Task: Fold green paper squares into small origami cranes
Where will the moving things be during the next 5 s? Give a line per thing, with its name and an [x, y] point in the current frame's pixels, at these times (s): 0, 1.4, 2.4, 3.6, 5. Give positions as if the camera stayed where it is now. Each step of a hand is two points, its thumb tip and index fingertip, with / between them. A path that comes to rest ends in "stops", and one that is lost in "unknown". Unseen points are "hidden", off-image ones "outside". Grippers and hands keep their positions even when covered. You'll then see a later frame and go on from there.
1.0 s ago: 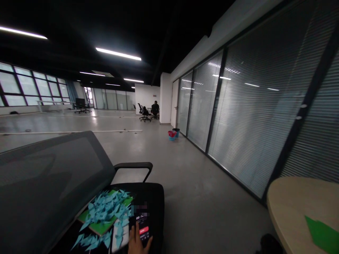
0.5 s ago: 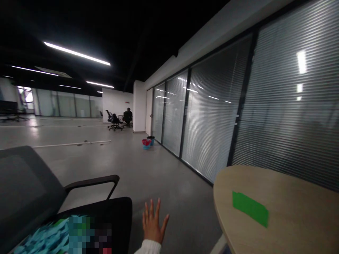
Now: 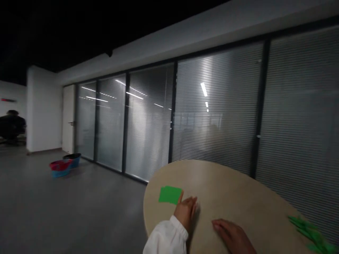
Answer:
green paper square: [171, 195] [171, 195] [171, 195] [172, 189] [179, 190]
left hand: [195, 205]/[199, 198] [210, 218]/[207, 207] unknown

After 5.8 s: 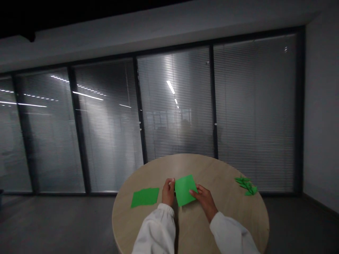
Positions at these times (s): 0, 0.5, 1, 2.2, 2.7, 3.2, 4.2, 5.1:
green paper square: [185, 190] [189, 187] [184, 188] [192, 197] [191, 200] [191, 201] [192, 198] [191, 198]
left hand: [175, 180]/[175, 184] [178, 185]/[180, 185] [182, 188]/[180, 187] [193, 200]/[194, 200] [194, 207]/[191, 206] [193, 205]/[191, 207] [187, 193]/[184, 189] [186, 190]/[182, 187]
right hand: [191, 191]/[190, 188] [195, 189]/[194, 189] [194, 191]/[195, 183] [192, 195]/[194, 190] unknown

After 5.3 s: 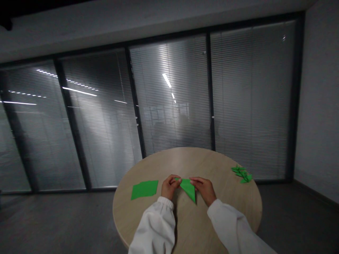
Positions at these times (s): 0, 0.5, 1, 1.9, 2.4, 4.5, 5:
green paper square: [189, 188] [188, 189] [186, 191] [187, 181] [191, 177] [182, 186] [187, 188]
left hand: [183, 180]/[180, 179] [180, 178]/[180, 179] [178, 177]/[174, 169] [190, 185]/[192, 194] [192, 190]/[192, 197] [182, 183]/[181, 187] [187, 184]/[190, 190]

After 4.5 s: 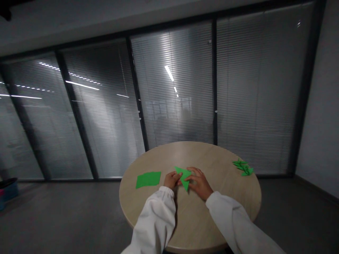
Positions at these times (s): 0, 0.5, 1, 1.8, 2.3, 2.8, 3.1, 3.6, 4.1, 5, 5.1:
green paper square: [184, 177] [189, 179] [191, 180] [194, 185] [189, 178] [185, 177] [187, 181] [188, 180] [189, 181] [186, 178] [185, 177]
left hand: [184, 174]/[183, 177] [188, 175]/[191, 181] [193, 183]/[192, 184] [195, 187]/[194, 188] [188, 177]/[185, 177] [184, 173]/[183, 174] [188, 176]/[187, 178] [187, 175]/[187, 182] [187, 175]/[188, 181] [184, 173]/[183, 179] [183, 172]/[183, 177]

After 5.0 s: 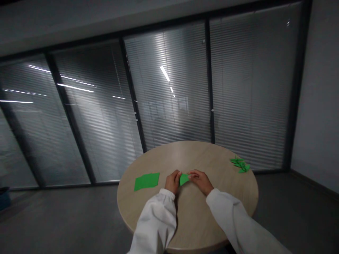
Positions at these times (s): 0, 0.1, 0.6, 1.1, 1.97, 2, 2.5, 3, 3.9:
green paper square: [184, 179] [183, 177] [186, 179] [192, 179] [187, 174] [187, 175] [183, 173] stops
left hand: [182, 173]/[182, 180] [181, 172]/[182, 178] [185, 174]/[187, 173] [187, 179]/[186, 180] [189, 180]/[187, 171] [189, 181]/[187, 171] [182, 174]/[179, 169] [183, 176]/[181, 165] [182, 175]/[181, 170]
right hand: [188, 177]/[188, 175] [190, 176]/[189, 173] [193, 172]/[191, 173] [193, 169]/[192, 170] [187, 177]/[190, 181] [187, 176]/[190, 181] [190, 174]/[190, 168] [189, 175]/[187, 170] [189, 175]/[189, 170]

